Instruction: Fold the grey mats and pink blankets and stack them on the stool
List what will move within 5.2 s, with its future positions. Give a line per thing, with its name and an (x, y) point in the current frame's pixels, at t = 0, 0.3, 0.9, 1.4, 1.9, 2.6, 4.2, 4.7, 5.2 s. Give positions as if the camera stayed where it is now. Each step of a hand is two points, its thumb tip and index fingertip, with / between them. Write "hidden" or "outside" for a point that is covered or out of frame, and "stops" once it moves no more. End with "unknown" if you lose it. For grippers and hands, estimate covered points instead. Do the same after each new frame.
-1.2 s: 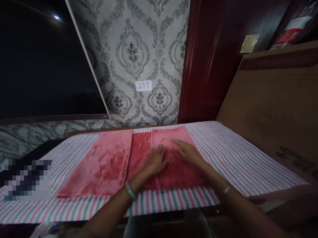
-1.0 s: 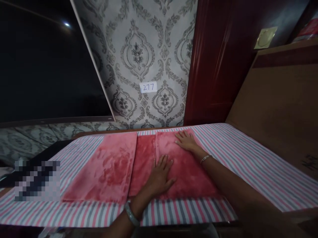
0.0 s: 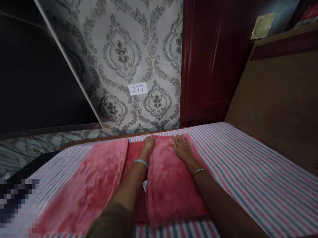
pink plush blanket: (135, 178) (135, 180) (133, 179) (136, 176) (133, 183) (134, 181) (136, 181) (139, 181) (142, 179)
left hand: (153, 137)/(153, 139) (151, 138)/(151, 140) (162, 148)/(157, 142) (162, 147)/(158, 141) (160, 190)/(154, 191) (156, 195)/(149, 199) (115, 170)/(119, 166) (134, 178)/(133, 170) (132, 146)/(135, 146)
right hand: (173, 142)/(173, 137) (173, 142)/(175, 137) (173, 142)/(176, 137) (190, 165)/(190, 154) (191, 166)/(191, 155) (191, 167)/(191, 156) (160, 174)/(159, 161) stops

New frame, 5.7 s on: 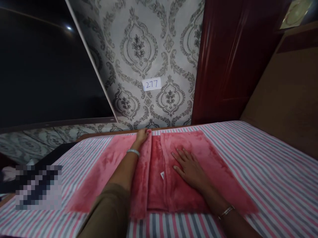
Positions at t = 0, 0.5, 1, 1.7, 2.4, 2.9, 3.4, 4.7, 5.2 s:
pink plush blanket: (157, 171) (158, 168) (158, 169) (157, 171) (154, 170) (157, 173) (157, 173) (170, 176) (196, 167)
left hand: (148, 134)/(149, 134) (149, 136)/(147, 131) (153, 151)/(148, 144) (166, 167)/(163, 168) (174, 168)/(170, 155) (154, 182)/(156, 170) (93, 184)/(88, 181) (129, 150)/(130, 138) (252, 209)/(251, 197)
right hand: (174, 166)/(172, 153) (176, 166)/(174, 154) (175, 166)/(174, 154) (172, 171)/(171, 156) (198, 185)/(192, 169) (238, 186)/(239, 173) (233, 186)/(236, 172) (131, 145)/(126, 148) (236, 162)/(217, 169)

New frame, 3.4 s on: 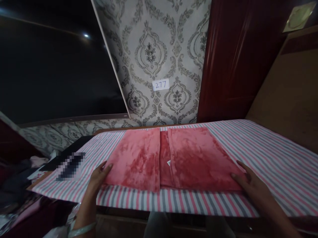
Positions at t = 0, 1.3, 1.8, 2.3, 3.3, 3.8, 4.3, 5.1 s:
pink plush blanket: (165, 159) (176, 158) (196, 152) (200, 156) (195, 156) (201, 158) (192, 157) (182, 103)
left hand: (112, 165)/(108, 163) (145, 134)/(145, 126) (243, 182)/(244, 175) unknown
right hand: (231, 171)/(236, 162) (143, 134)/(139, 137) (233, 148)/(217, 155) (236, 159)/(226, 144) (238, 174)/(233, 162) (233, 167)/(238, 160) (228, 169)/(228, 161) (237, 115)/(231, 101)

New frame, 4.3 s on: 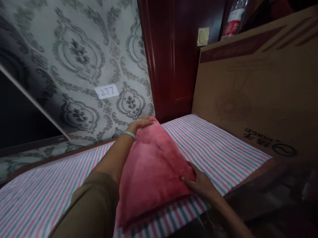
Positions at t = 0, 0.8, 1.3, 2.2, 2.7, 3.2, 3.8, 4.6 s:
pink plush blanket: (153, 171) (121, 121) (144, 175) (137, 180) stops
left hand: (155, 122)/(153, 123) (38, 135)/(27, 138) (81, 231)/(81, 237) (137, 177)/(132, 162) (135, 176)/(130, 162) (130, 147)/(129, 141) (123, 151)/(120, 148) (117, 155)/(114, 150)
right hand: (181, 176)/(183, 164) (171, 129)/(162, 117) (182, 200)/(172, 192) (145, 169)/(146, 155) (145, 169)/(146, 154) (142, 144)/(145, 139) (148, 147)/(150, 141) (163, 148)/(165, 140)

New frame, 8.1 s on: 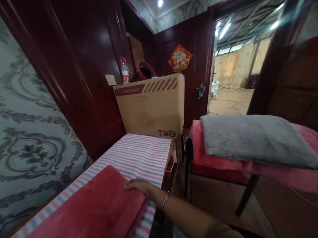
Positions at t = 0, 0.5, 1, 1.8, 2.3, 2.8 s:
pink plush blanket: (94, 208) (84, 219) outside outside outside outside
right hand: (122, 189)/(123, 191) (127, 190)/(117, 185) (129, 191)/(125, 186) (123, 198)/(117, 192) (119, 201)/(113, 195) (128, 192)/(124, 174)

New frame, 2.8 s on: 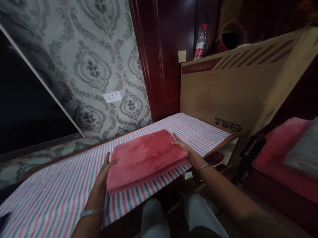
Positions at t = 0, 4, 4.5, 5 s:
pink plush blanket: (146, 159) outside outside outside
left hand: (119, 160)/(108, 153) outside outside outside

